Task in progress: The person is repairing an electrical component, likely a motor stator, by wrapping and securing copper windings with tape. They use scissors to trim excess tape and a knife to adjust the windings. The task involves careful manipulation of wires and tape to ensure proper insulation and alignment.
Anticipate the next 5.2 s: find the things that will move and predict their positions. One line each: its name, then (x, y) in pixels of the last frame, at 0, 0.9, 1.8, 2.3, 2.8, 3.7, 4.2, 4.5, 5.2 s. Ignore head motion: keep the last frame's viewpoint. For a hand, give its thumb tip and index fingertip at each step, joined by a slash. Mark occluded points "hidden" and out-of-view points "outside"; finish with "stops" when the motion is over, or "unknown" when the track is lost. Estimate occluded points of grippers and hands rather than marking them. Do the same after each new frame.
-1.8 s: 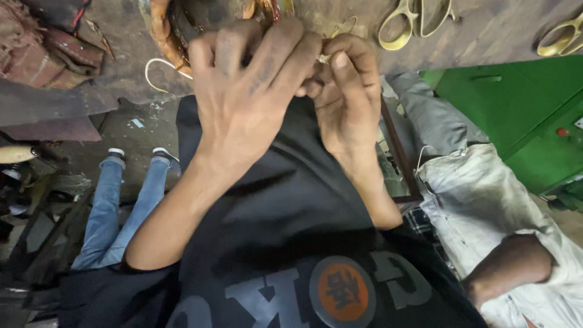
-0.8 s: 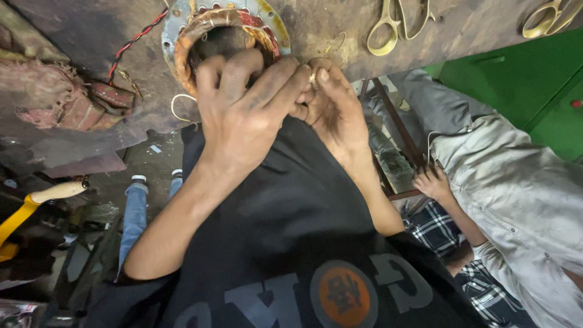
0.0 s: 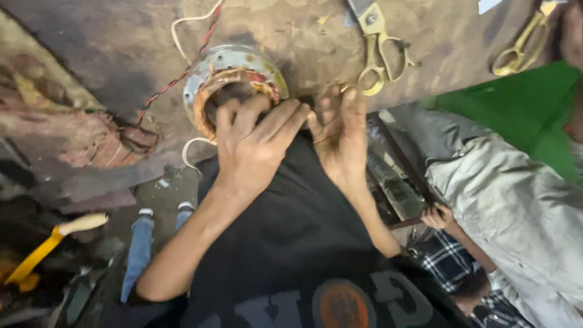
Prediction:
motor stator with copper windings: (235, 91) (235, 91) (243, 80) (217, 47) stops
large brass-handled scissors: (376, 38) (376, 38) (376, 38) (376, 38) (376, 38) (376, 38) (376, 38) outside (379, 3)
twisted copper lead wire: (310, 111) (303, 80) (304, 105) (304, 105) (260, 69) (274, 68) (268, 87) (272, 86) (237, 87)
left hand: (293, 121)/(303, 96) (307, 119)/(296, 81) (254, 135)/(229, 128) (220, 112)/(208, 107) (250, 97)/(241, 95) (254, 100)/(242, 93) (258, 106)/(232, 89) (253, 110)/(229, 94) (207, 116)/(198, 98)
right hand: (357, 87)/(349, 75) (318, 84)/(320, 72) (294, 47)/(280, 15) (302, 42)/outside (273, 34)/(269, 25) (291, 29)/(296, 25) outside (337, 40)/outside (337, 74)/outside

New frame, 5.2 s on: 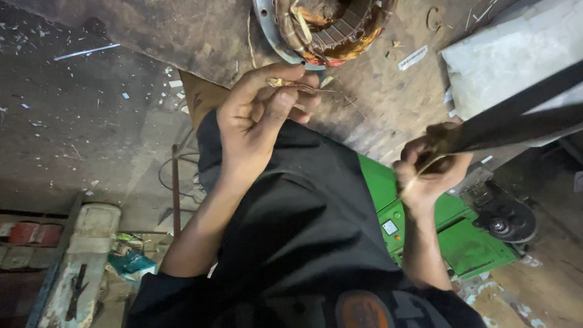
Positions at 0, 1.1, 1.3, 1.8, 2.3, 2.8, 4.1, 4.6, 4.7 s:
motor stator with copper windings: (323, 23) (323, 23) (323, 23) (323, 23) (323, 23) (376, 65) (386, 73) stops
large brass-handled scissors: (460, 138) (497, 87) (492, 84) (480, 89) (472, 123) (440, 103) (398, 147) stops
twisted copper lead wire: (296, 86) (313, 86) (313, 86) (313, 86) (313, 86) (313, 86) (332, 141) (308, 142) (309, 139)
left hand: (287, 94)/(292, 72) (290, 53)/(313, 40) (299, 43)/(326, 24) (288, 23)/outside (323, 16)/outside (437, 45)/(448, 39) (411, 111)/(409, 97) (349, 145)/(351, 131) (354, 139)/(357, 128)
right hand: (401, 154)/(445, 126) (443, 104)/(459, 92) (436, 104)/(453, 93) (431, 96)/(451, 94) (429, 121)/(439, 126) (405, 114)/(435, 116) (413, 150)/(399, 145) (363, 136)/(363, 130) (366, 136)/(365, 129)

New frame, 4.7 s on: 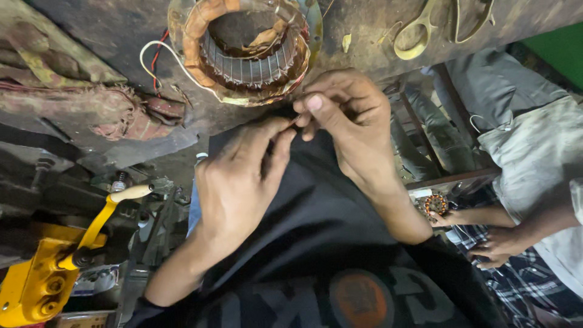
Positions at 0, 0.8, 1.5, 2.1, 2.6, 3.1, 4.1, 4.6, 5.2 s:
left hand: (287, 134)/(280, 121) (279, 134)/(279, 124) (275, 134)/(273, 122) (281, 128)/(273, 118) (275, 130)/(267, 122) (255, 135)/(254, 132) (267, 127)/(257, 117) (283, 126)/(259, 118) (269, 129)/(264, 113)
right hand: (318, 99)/(316, 87) (301, 114)/(295, 111) (302, 114)/(297, 111) (298, 122)/(293, 115) (294, 125)/(289, 117) (307, 117)/(299, 112) (295, 122)/(294, 113) (289, 121)/(285, 113) (296, 122)/(292, 100)

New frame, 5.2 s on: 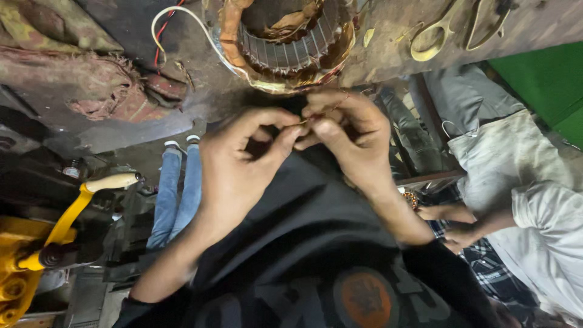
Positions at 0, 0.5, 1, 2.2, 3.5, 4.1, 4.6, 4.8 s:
twisted copper lead wire: (308, 119) (313, 111) (305, 113) (305, 129) (329, 106) (328, 103) (292, 113) (317, 94)
left hand: (294, 129)/(291, 113) (302, 121)/(297, 107) (278, 138)/(257, 102) (292, 166)/(288, 163) (314, 108)/(315, 100) (308, 118)/(321, 103) (268, 146)/(246, 124) (300, 117)/(296, 96)
right hand: (320, 124)/(314, 101) (333, 106)/(328, 102) (350, 101)/(342, 101) (345, 100)/(330, 87) (339, 85)/(337, 82) (332, 87)/(330, 84) (341, 87)/(346, 81) (342, 88)/(345, 81)

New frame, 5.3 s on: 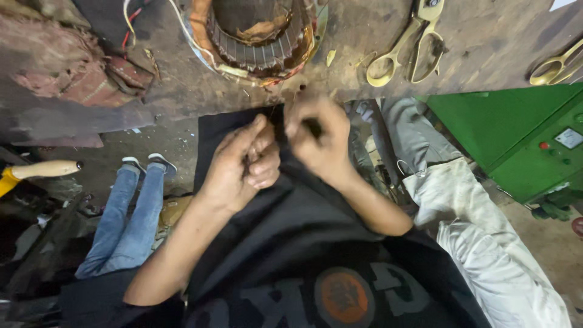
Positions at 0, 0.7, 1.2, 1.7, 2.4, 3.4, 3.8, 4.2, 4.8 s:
motor stator with copper windings: (253, 27) (253, 27) (253, 27) (253, 27) (253, 27) outside (234, 9) (236, 4) outside
twisted copper lead wire: hidden hidden (290, 95) (316, 110) (320, 102) hidden hidden hidden hidden
white lead wire with sleeve: (184, 27) (184, 27) (184, 27) (184, 27) (184, 27) (172, 37) (167, 54) (173, 21) (184, 58)
left hand: (252, 119)/(257, 148) (277, 100)/(268, 89) (291, 144)/(283, 129) (298, 99)/(307, 81) (290, 112)/(306, 85) (228, 73)/(223, 52) (229, 65)/(221, 48) (231, 66)/(232, 47) (230, 78)/(226, 67)
right hand: (294, 125)/(298, 123) (374, 2)/outside (298, 93)/(303, 97) (325, 132)/(329, 136) (325, 117)/(329, 117) (253, 63)/(258, 41) (250, 66)/(259, 48) (257, 64)/(257, 48) (273, 7)/(271, 8)

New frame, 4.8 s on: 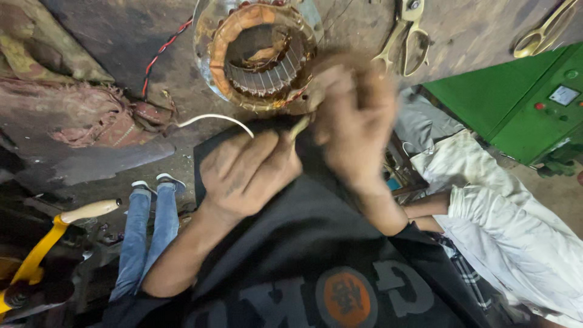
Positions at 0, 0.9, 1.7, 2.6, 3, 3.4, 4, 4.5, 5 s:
white lead wire with sleeve: (237, 123) (254, 116) (311, 125) (300, 124) (239, 83) (226, 81) (268, 88) (283, 68) (296, 70)
small grey blade: hidden hidden hidden hidden hidden outside outside (388, 23) (394, 26)
left hand: (283, 140)/(282, 136) (297, 136)/(302, 122) (297, 126)/(303, 114) (318, 123)/(310, 106) (311, 106)/(303, 68) (299, 96)/(301, 70) (287, 91)/(280, 66) (303, 84)/(307, 56) (320, 93)/(321, 50)
right hand: (324, 83)/(320, 82) (310, 131)/(308, 121) (301, 147)/(305, 120) outside outside outside outside (379, 56)/(406, 21) (388, 33)/(410, 20)

